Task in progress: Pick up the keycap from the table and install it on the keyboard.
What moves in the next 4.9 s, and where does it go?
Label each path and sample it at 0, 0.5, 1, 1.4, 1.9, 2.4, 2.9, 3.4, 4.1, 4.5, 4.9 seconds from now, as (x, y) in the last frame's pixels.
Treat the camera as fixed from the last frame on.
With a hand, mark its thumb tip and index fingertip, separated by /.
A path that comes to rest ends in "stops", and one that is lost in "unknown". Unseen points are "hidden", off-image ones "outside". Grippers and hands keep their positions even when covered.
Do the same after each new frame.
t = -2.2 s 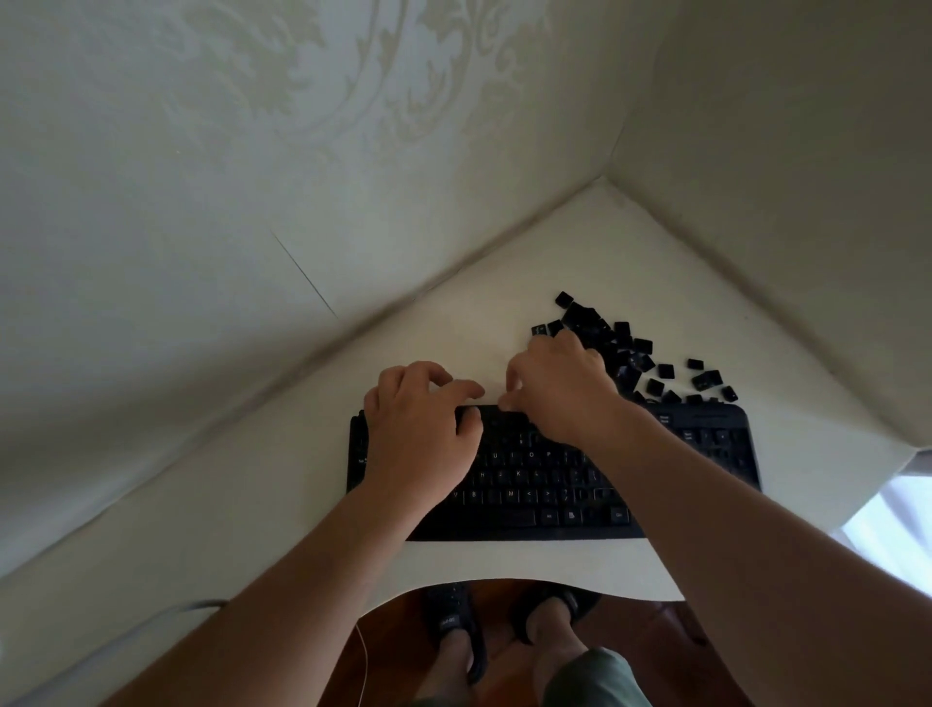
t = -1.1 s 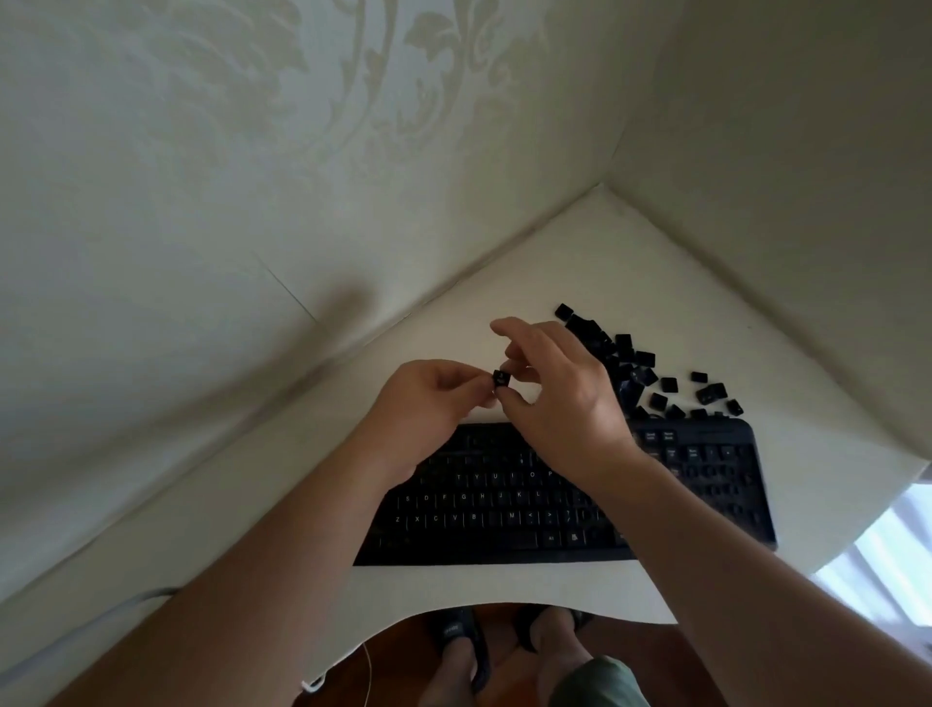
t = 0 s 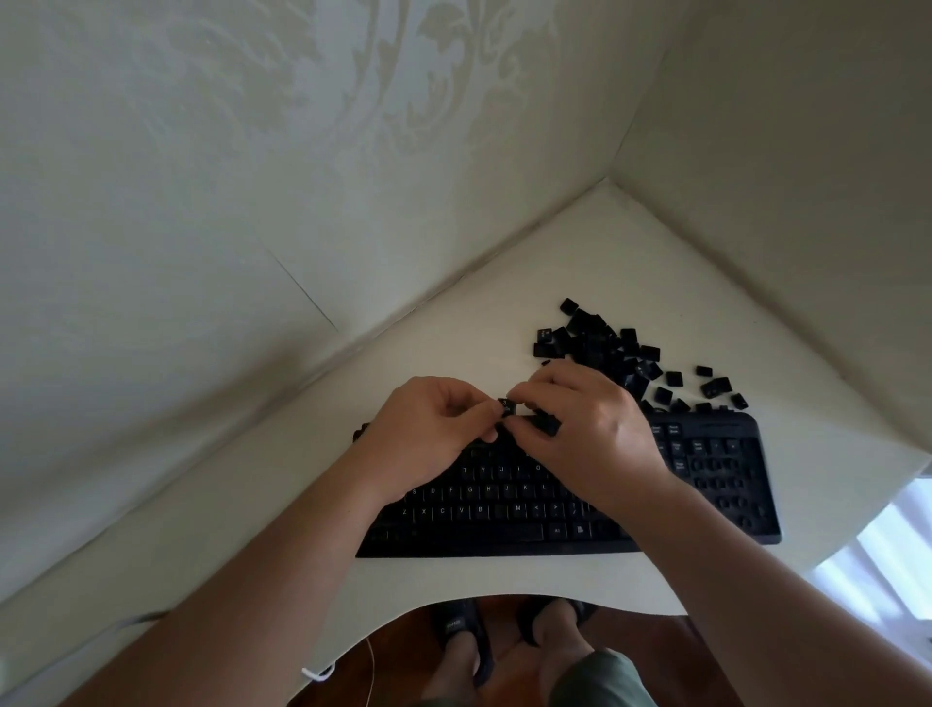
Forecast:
black square keycap: (507, 407) (711, 457) (751, 504) (755, 504) (756, 503) (749, 504) hidden hidden hidden hidden hidden
left hand: (500, 398)/(506, 423) (640, 446)/(645, 444) (719, 531)/(724, 495) (724, 534)/(741, 494) (722, 545)/(748, 501) (718, 538)/(748, 508) (795, 499)/(780, 480) (723, 432)/(708, 438) (572, 390)/(585, 372) (529, 380)/(553, 382) (477, 405)/(538, 400)
right hand: (514, 411)/(517, 395) (712, 468)/(718, 448) (757, 517)/(755, 497) (753, 517)/(747, 495) (753, 512)/(746, 499) (748, 507)/(738, 503) (788, 484)/(774, 484) (744, 447)/(723, 403) (636, 388)/(615, 369) (593, 390)/(573, 370) (560, 389)/(547, 372)

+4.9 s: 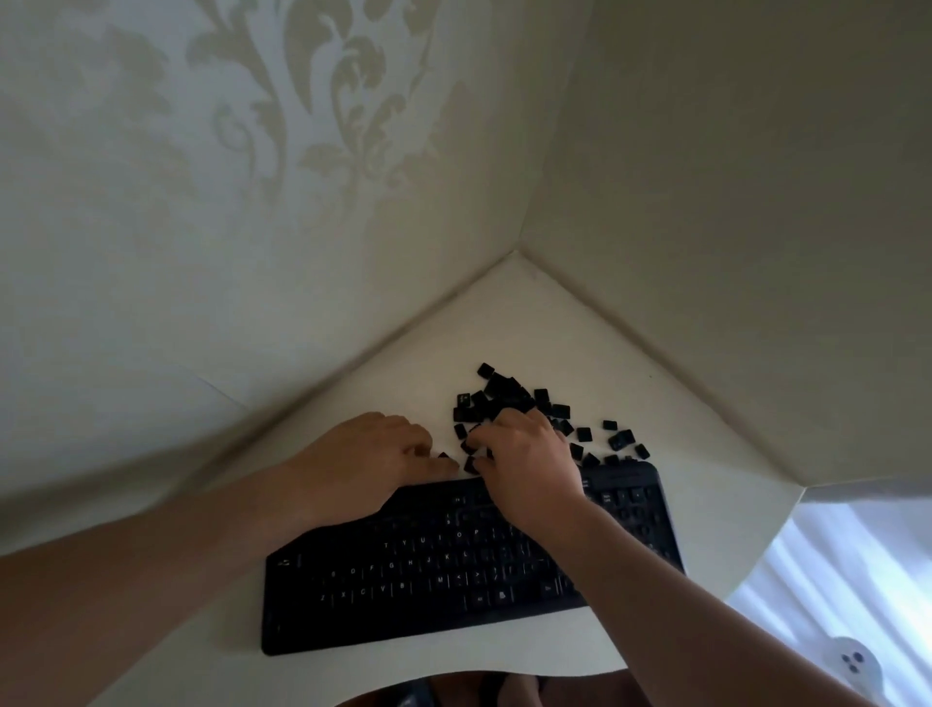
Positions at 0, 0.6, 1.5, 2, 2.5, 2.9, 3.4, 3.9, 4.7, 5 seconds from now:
black square keycap: hidden hidden (352, 482) (516, 505) (586, 515) (433, 548) (389, 548) (550, 565) (580, 565) (580, 567)
left hand: (400, 473)/(458, 465) (384, 459)/(386, 448) (284, 488)/(324, 495) unknown
right hand: (478, 454)/(466, 436) (445, 457)/(439, 437) unknown

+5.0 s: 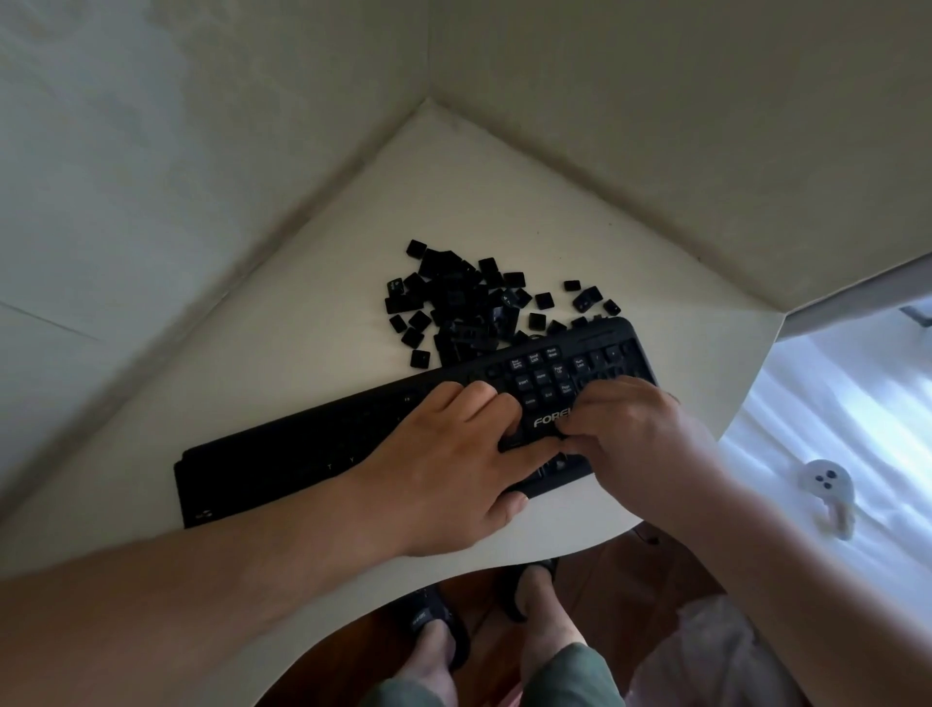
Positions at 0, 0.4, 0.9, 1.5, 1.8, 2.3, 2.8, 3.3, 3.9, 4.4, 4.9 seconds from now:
black square keycap: hidden hidden hidden hidden hidden (442, 342) (411, 334) (417, 368) (640, 438) (596, 447) (594, 454)
left hand: (522, 488)/(552, 426) (527, 481)/(542, 429) (530, 475)/(543, 432) (473, 414)/(476, 402) (403, 348)/(396, 345) (418, 359)/(421, 349) (388, 339)/(425, 342) (398, 372)/(428, 379) (555, 479)/(567, 446) (553, 498)/(574, 440) (563, 497)/(579, 436)
right hand: (567, 441)/(558, 442) (566, 446)/(561, 445) (574, 458)/(569, 437) (562, 448)/(561, 436) (527, 403)/(520, 390) (459, 344)/(445, 329) (403, 351)/(408, 317) (420, 376)/(428, 352) (643, 446)/(635, 428) (604, 458)/(590, 449) (598, 438)/(579, 436)

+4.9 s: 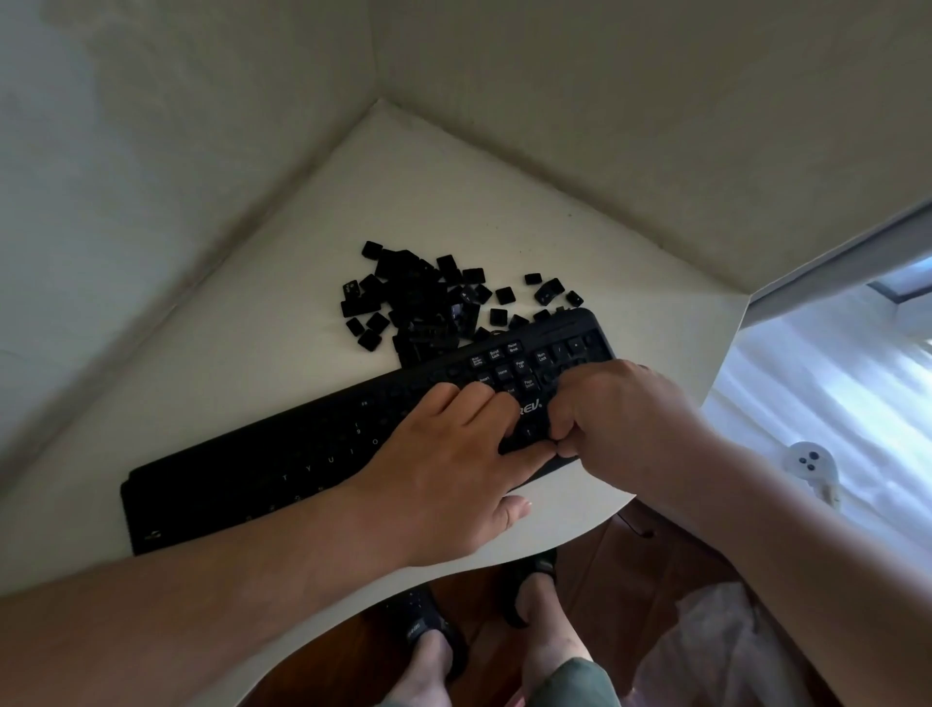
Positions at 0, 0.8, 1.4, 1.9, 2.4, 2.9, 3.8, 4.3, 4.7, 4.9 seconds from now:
black square keycap: hidden hidden hidden hidden hidden hidden hidden hidden (462, 290) (461, 316)
left hand: (527, 494)/(542, 431) (506, 503)/(528, 447) (509, 489)/(526, 441) (506, 481)/(532, 436) (511, 478)/(535, 437) (515, 484)/(542, 425) (441, 316)/(444, 293) (455, 317)/(453, 296) (465, 314)/(458, 271) (456, 339)/(446, 310)
right hand: (563, 431)/(544, 430) (559, 449)/(551, 431) (578, 430)/(567, 418) (555, 445)/(547, 433) (553, 434)/(552, 441) (549, 359)/(539, 360) (476, 302)/(465, 290) (466, 310)/(462, 295) (469, 304)/(466, 267) (478, 326)/(472, 294)

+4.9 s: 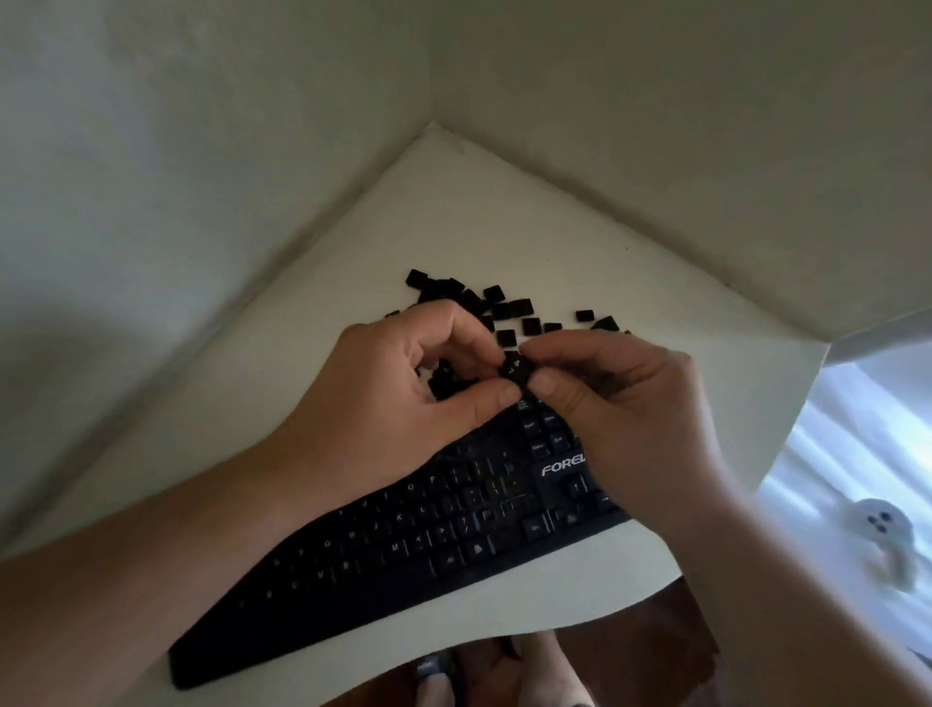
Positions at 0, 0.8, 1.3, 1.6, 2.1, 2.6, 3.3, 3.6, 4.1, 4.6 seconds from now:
black square keycap: (515, 369) (382, 413) (433, 437) (359, 486) (342, 485) (343, 484) hidden hidden hidden hidden
black square keycap: (392, 319) (392, 319) (392, 319) (392, 319) (392, 319) (392, 319) (379, 323) (374, 325) (376, 408) (475, 406)
left hand: (510, 394)/(499, 361) (375, 415)/(376, 407) (280, 502)/(310, 481) (296, 526)/(325, 487) (300, 529)/(328, 486) (305, 529)/(332, 488) (313, 484)/(328, 445) (298, 478)/(319, 438) (346, 413)/(346, 398) (455, 410)/(465, 402)
right hand: (532, 377)/(530, 347) (385, 416)/(381, 402) (433, 454)/(433, 421) (355, 502)/(352, 461) (340, 493)/(336, 475) (343, 481)/(364, 486) (383, 318)/(397, 292) (374, 325)/(376, 314) (389, 406)/(358, 385) (480, 423)/(474, 397)

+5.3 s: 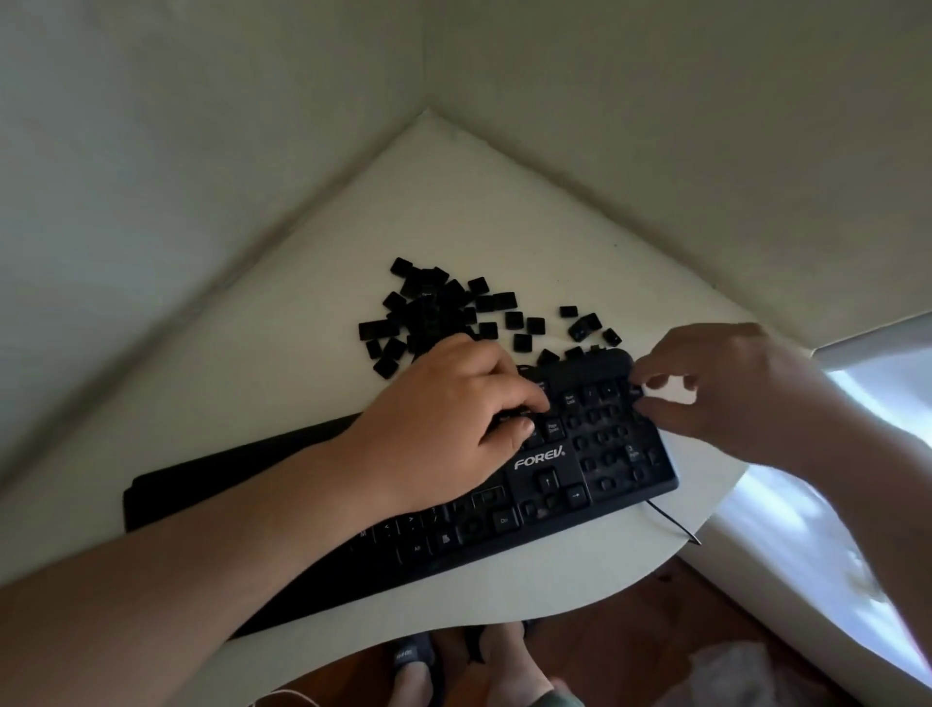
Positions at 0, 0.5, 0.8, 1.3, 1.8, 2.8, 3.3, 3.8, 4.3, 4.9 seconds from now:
black square keycap: (636, 391) (620, 415) (619, 412) (617, 408) (616, 405) (614, 423) (625, 414) (637, 405) (648, 396) (628, 406)
left hand: (528, 418)/(545, 398) (580, 450)/(599, 410) (579, 450)/(600, 408) (588, 445)/(602, 401) (572, 440)/(576, 412) (568, 442)/(578, 413) (572, 442)/(586, 407) (564, 438)/(577, 409) (578, 424)/(594, 399) (614, 387)/(608, 427)
right hand: (644, 404)/(636, 391) (627, 423)/(620, 418) (636, 417)/(622, 407) (629, 420)/(619, 411) (625, 419)/(625, 402) (621, 411)/(632, 415) (613, 419)/(635, 428) (635, 416)/(635, 385) (649, 405)/(647, 395) (628, 415)/(626, 404)

